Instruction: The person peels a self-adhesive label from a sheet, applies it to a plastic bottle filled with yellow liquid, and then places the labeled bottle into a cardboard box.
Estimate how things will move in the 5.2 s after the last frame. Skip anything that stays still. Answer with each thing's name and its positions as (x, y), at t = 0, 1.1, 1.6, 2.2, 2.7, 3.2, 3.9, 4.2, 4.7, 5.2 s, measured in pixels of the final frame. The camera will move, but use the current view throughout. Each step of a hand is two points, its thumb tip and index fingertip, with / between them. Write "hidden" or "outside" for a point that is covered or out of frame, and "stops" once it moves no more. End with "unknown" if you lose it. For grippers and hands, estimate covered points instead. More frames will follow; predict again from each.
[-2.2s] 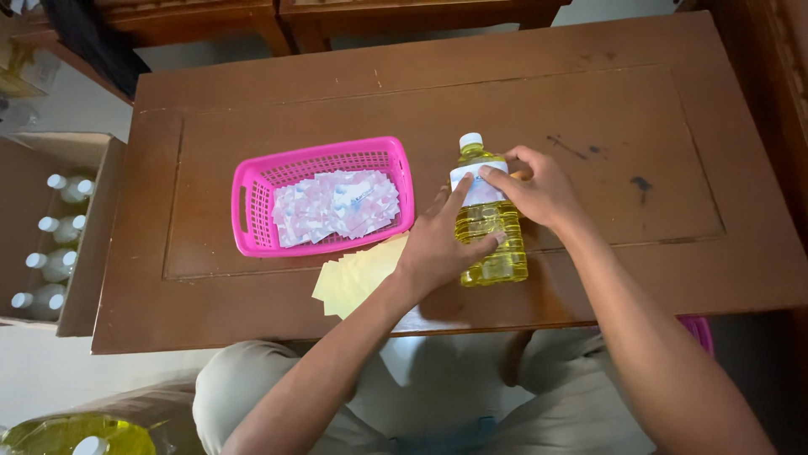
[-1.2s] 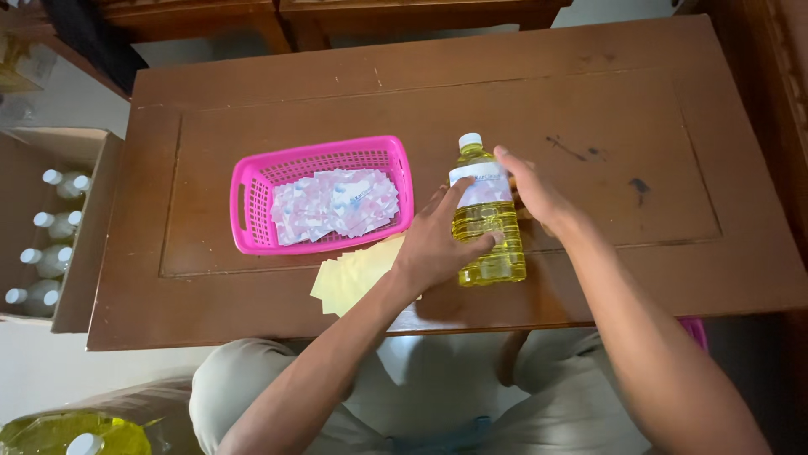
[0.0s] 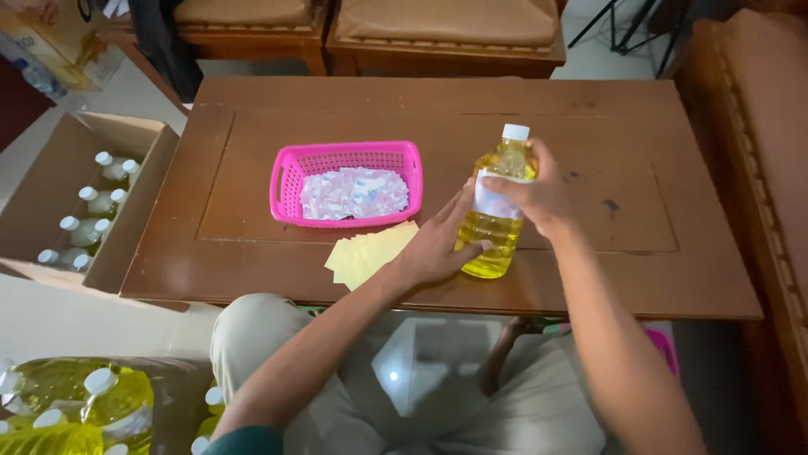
labeled bottle of yellow liquid: (497, 209) (437, 242) (141, 402) outside outside outside outside stops
left hand: (490, 246)/(476, 177) (401, 306)/(380, 257) outside outside outside outside outside outside (95, 310)/(73, 307) (126, 268)/(106, 281)
right hand: (480, 182)/(508, 151) (449, 170)/(475, 190) (73, 355)/(114, 350) outside outside outside outside (116, 410)/(109, 409) (162, 305)/(155, 295) (128, 242)/(105, 232)

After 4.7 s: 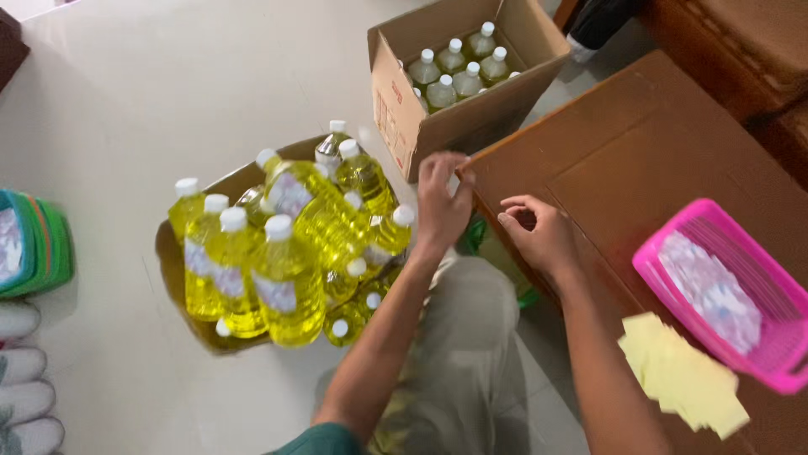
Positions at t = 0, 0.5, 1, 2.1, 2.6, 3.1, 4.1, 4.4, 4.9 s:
unlabeled bottle of foamy yellow liquid: hidden (455, 117) (455, 117) (453, 122) (455, 105) (489, 40) outside outside outside
left hand: (469, 175)/(465, 161) (440, 128)/(416, 120) (443, 129)/(412, 120) (449, 138)/(417, 112) (442, 145)/(416, 120) (458, 125)/(450, 104) (602, 86)/(572, 103) outside outside
right hand: (503, 218)/(503, 203) (483, 124)/(477, 100) (479, 129)/(472, 118) (463, 132)/(461, 124) (459, 102)/(456, 92) (498, 31)/(500, 21) outside outside outside

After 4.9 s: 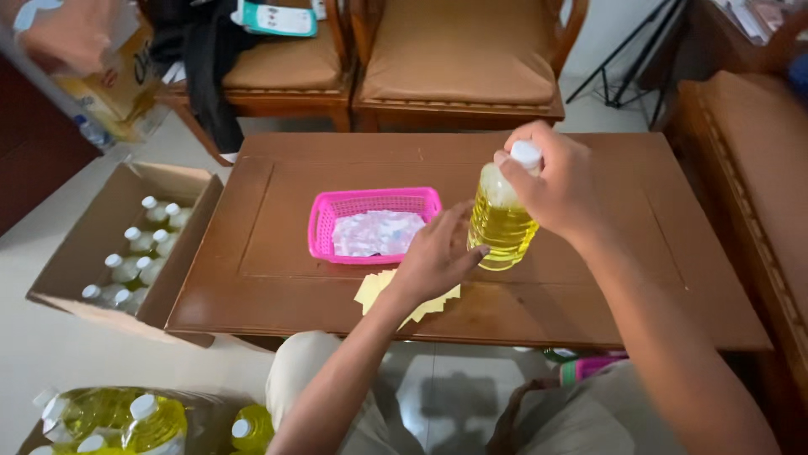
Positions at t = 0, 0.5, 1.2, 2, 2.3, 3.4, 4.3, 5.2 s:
unlabeled bottle of foamy yellow liquid: (506, 212) (509, 235) (504, 236) (504, 235) (514, 223) stops
self-adhesive label with yellow backing: hidden hidden hidden hidden hidden (383, 235) (416, 224) (431, 237)
left hand: (484, 251)/(473, 201) (500, 260)/(493, 217) (484, 271)/(483, 241) (406, 242)/(410, 232) (371, 240)/(372, 241) (356, 249)/(365, 240) (403, 224)/(401, 206) (426, 230)/(426, 220)
right hand: (501, 148)/(509, 148) (507, 192)/(515, 188) (502, 198)/(515, 196) (506, 205)/(521, 184) (441, 234)/(444, 233) (406, 229)/(400, 227) (405, 234)/(408, 213) (434, 239)/(431, 224)

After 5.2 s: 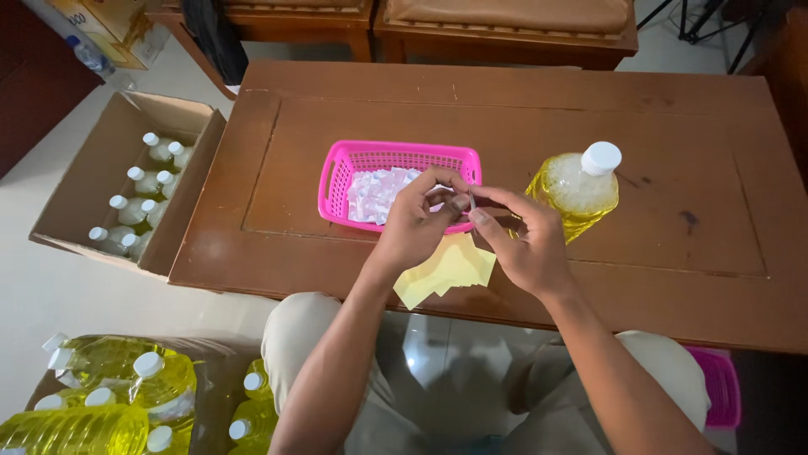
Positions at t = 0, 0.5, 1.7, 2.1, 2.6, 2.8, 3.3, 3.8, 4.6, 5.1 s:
self-adhesive label with yellow backing: (468, 209) (477, 218) (473, 222) (472, 221) (474, 223) stops
left hand: (462, 198)/(463, 185) (467, 199)/(464, 191) (472, 200)/(469, 194) (472, 201)/(471, 192) (474, 201)/(475, 192) stops
right hand: (473, 214)/(471, 192) (485, 204)/(477, 193) (482, 209)/(477, 196) (481, 209)/(479, 194) (486, 206)/(482, 190) stops

